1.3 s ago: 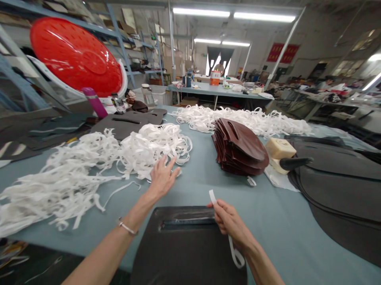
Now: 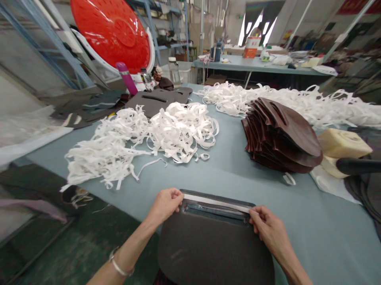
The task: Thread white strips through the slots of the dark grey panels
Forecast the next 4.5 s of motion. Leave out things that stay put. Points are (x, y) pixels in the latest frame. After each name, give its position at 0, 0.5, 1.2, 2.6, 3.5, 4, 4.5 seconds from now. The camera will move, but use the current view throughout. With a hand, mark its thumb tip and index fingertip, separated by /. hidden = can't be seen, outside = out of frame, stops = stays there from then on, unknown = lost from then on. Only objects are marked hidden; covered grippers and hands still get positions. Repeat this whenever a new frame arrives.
left hand: (183, 196)/(182, 200) (185, 194)/(181, 200) (191, 212)/(197, 199) (183, 197)/(190, 186) (187, 200)/(196, 191) (187, 200)/(195, 191) (144, 169)/(145, 167)
right hand: (250, 210)/(251, 217) (251, 206)/(252, 214) (248, 210)/(243, 206) (215, 206)/(210, 200) (204, 203)/(200, 200) (252, 230)/(242, 218) unknown

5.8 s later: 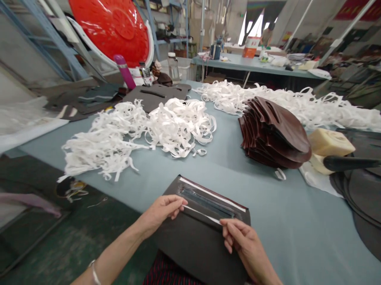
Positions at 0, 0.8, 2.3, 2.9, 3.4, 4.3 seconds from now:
white strip: (202, 215) (205, 206) stops
left hand: (184, 201)/(187, 204) (179, 193)/(179, 197) (200, 213)/(210, 203) (223, 216)/(231, 205) (224, 216)/(230, 205) (226, 210)/(229, 196)
right hand: (229, 222)/(221, 222) (231, 220)/(231, 227) (253, 215)/(251, 218) (234, 202)/(233, 206) (232, 199)/(231, 200) (257, 206)/(248, 205)

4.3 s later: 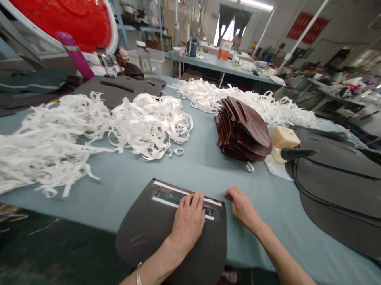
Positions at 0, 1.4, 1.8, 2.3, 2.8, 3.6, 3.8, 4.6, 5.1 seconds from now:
dark grey slotted panel with brown leather face: (174, 231) (174, 231) (174, 231) (174, 231) (174, 231) (174, 231) (174, 231) (174, 231) (187, 202)
long white strip: (188, 192) (188, 192) (188, 192) (188, 192) (188, 192) (188, 192) (188, 192) (188, 192) (204, 222)
white strip: (177, 206) (177, 206) (177, 206) (177, 206) (177, 206) (177, 206) (177, 206) (177, 206) (188, 214)
left hand: (203, 208)/(205, 194) (207, 213)/(211, 200) (165, 191)/(172, 189) (149, 197)/(145, 189) (148, 193)/(143, 186) (151, 203)/(160, 195) (152, 203)/(160, 196) (167, 222)/(165, 197) (191, 194)/(194, 189)
right hand: (231, 199)/(223, 199) (217, 211)/(210, 205) (212, 204)/(208, 207) (171, 204)/(166, 207) (175, 201)/(176, 203) (166, 202)/(159, 201) (187, 215)/(180, 210) (209, 228)/(201, 224) (175, 248)/(162, 245)

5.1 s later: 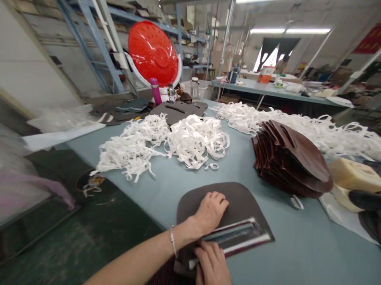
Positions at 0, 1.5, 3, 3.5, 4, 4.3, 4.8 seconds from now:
dark grey slotted panel with brown leather face: (221, 218) (225, 210) stops
long white strip: (239, 245) hidden (218, 236) stops
white strip: (226, 228) hidden (222, 217) stops
white strip: hidden (146, 167) (233, 218) (221, 224) (223, 222) (219, 224) (220, 223)
left hand: (225, 211)/(229, 207) (144, 162)/(150, 157) (206, 205)/(205, 208) (192, 205)/(195, 207) (198, 208)/(198, 212) (190, 207)/(190, 212) (188, 208)/(188, 212)
right hand: (206, 262)/(195, 251) (171, 177)/(169, 181) (247, 233)/(252, 244) (248, 240)/(246, 245) (247, 241)/(250, 252) (246, 246)/(248, 255) (247, 246)/(249, 257)

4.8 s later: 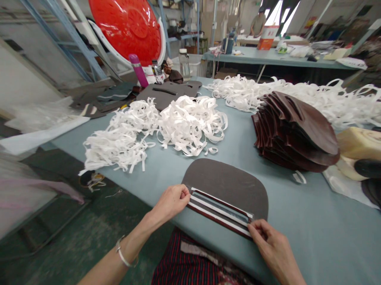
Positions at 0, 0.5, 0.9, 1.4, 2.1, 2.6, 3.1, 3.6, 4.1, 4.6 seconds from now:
dark grey slotted panel with brown leather face: (225, 196) (225, 196) (225, 196) (225, 196) (226, 186) (228, 191) stops
long white strip: (218, 219) (218, 219) (218, 219) (218, 219) (213, 200) (215, 203) stops
white strip: (221, 202) (221, 202) (221, 202) (221, 202) (216, 184) (221, 190) stops
white strip: (218, 211) (219, 211) (222, 211) (221, 208) (214, 193) (224, 204) stops
left hand: (187, 195)/(188, 199) (188, 195)/(189, 197) (194, 211)/(200, 199) (198, 214)/(206, 200) (200, 193)/(202, 184) (199, 193)/(199, 183) (196, 193)/(204, 182) (199, 193)/(206, 183) (198, 194)/(208, 185) (202, 199)/(211, 192)
right hand: (249, 225)/(251, 234) (250, 224)/(251, 232) (255, 227)/(254, 233) (253, 225)/(249, 224) (235, 200)/(233, 202) (216, 191)/(214, 193) (230, 213)/(223, 203) (253, 228)/(247, 226) (251, 226)/(242, 216) (215, 203)/(211, 193)

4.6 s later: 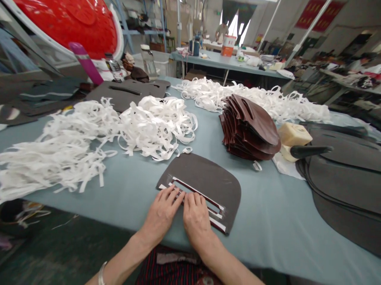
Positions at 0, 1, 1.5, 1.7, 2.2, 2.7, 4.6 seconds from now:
dark grey slotted panel with brown leather face: (201, 190) (208, 205) (261, 110) (261, 114) (261, 122) stops
dark grey slotted panel: hidden (358, 223) (358, 223) (360, 224) (370, 221) (245, 201) (204, 209)
right hand: (189, 205)/(184, 195) (267, 244)/(265, 236) (345, 213)/(341, 209) (328, 196)/(339, 190) (342, 217)/(340, 220) (280, 219)/(292, 215) (241, 211)/(239, 202)

